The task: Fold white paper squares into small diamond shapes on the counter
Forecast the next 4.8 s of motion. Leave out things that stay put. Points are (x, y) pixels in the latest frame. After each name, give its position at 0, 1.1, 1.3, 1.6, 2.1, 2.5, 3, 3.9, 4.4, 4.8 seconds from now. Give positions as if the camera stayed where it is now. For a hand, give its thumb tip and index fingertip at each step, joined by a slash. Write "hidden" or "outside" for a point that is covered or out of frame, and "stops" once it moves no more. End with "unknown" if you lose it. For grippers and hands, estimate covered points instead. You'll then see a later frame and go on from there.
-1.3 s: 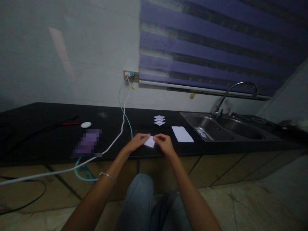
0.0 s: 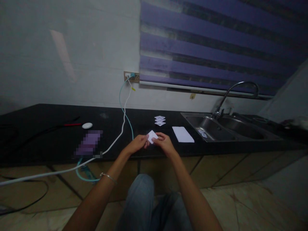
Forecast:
left hand: (149, 135)/(148, 146) (151, 139)/(151, 138) (150, 137)/(149, 130) (151, 138)/(150, 134) (150, 137)/(150, 134) (150, 136)/(148, 136) (150, 136)/(150, 134) (152, 138)/(153, 141) (151, 138)/(153, 142) (153, 139)/(153, 144)

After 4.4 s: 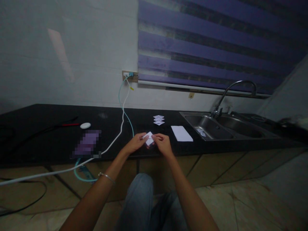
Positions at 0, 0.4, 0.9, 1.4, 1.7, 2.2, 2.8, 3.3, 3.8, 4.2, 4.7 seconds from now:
left hand: (150, 137)/(152, 141) (152, 139)/(152, 143) (149, 135)/(151, 139) (145, 131)/(145, 145) (146, 131)/(149, 138) (149, 138)/(150, 137) (147, 136)/(148, 134) (147, 135)/(148, 133) (145, 134)/(145, 133) (151, 138)/(151, 145) (151, 140)/(148, 147)

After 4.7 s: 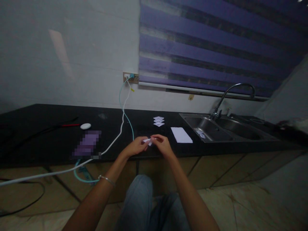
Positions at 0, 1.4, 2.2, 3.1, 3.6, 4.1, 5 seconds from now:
left hand: (151, 142)/(148, 148) (150, 140)/(154, 138) (150, 139)/(153, 140) (151, 143)/(153, 142) (150, 140)/(151, 137) (151, 140)/(150, 149) (151, 141)/(149, 151)

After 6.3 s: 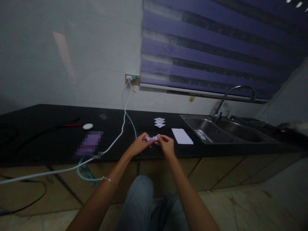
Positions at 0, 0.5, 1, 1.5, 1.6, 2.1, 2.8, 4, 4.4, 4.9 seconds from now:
left hand: (153, 140)/(150, 141) (152, 141)/(148, 137) (153, 142)/(150, 140) (153, 141)/(152, 141) (153, 142)/(152, 141) (152, 139)/(151, 137) (152, 139)/(151, 142) (152, 139)/(149, 148) (149, 135)/(149, 147) (148, 134)/(148, 143)

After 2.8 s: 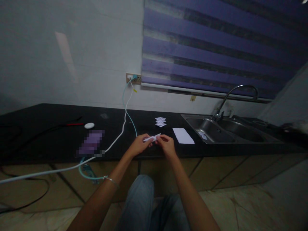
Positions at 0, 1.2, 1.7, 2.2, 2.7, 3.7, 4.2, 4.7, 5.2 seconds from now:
small folded white paper: (153, 138) (154, 137) (153, 137) (152, 135) (153, 140) (156, 127) (161, 128) stops
left hand: (153, 139)/(152, 142) (153, 139)/(150, 147) (150, 134)/(150, 146) (149, 133)/(149, 142) (153, 139)/(152, 144) (150, 135)/(150, 140) (150, 135)/(150, 141) (150, 136)/(149, 142) (141, 136)/(141, 140)
right hand: (157, 138)/(157, 138) (158, 138)/(158, 137) (159, 136)/(157, 139) (159, 137)/(158, 132) (155, 142)/(154, 140) (163, 129)/(162, 129) (174, 132)/(177, 130) (179, 136)/(178, 135) (181, 135)/(181, 134)

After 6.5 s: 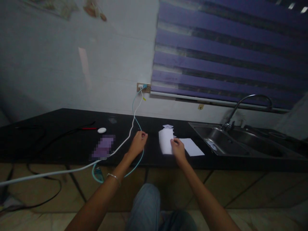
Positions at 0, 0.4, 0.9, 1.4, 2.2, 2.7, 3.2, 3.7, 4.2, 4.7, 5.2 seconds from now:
white paper sheet: (167, 141) (163, 142) (161, 145) (162, 148) (158, 144) (158, 145) (158, 145) (158, 146) (160, 143) (160, 145) (158, 147)
left hand: (147, 134)/(147, 135) (154, 137)/(155, 140) (151, 134)/(156, 142) (160, 147)/(157, 152) (158, 146)/(159, 145) (159, 147)/(158, 148) (159, 147)/(159, 148) (159, 148)/(159, 148) (158, 146)/(151, 155) (158, 146)/(157, 151) (157, 144)/(152, 154)
right hand: (171, 139)/(171, 141) (169, 141)/(169, 140) (166, 145)/(165, 142) (163, 145)/(162, 140) (162, 145)/(163, 149) (163, 144)/(164, 149) (162, 144)/(163, 149) (162, 145)/(162, 150) (164, 144)/(165, 149) (164, 145)/(164, 150) (163, 147)/(164, 151)

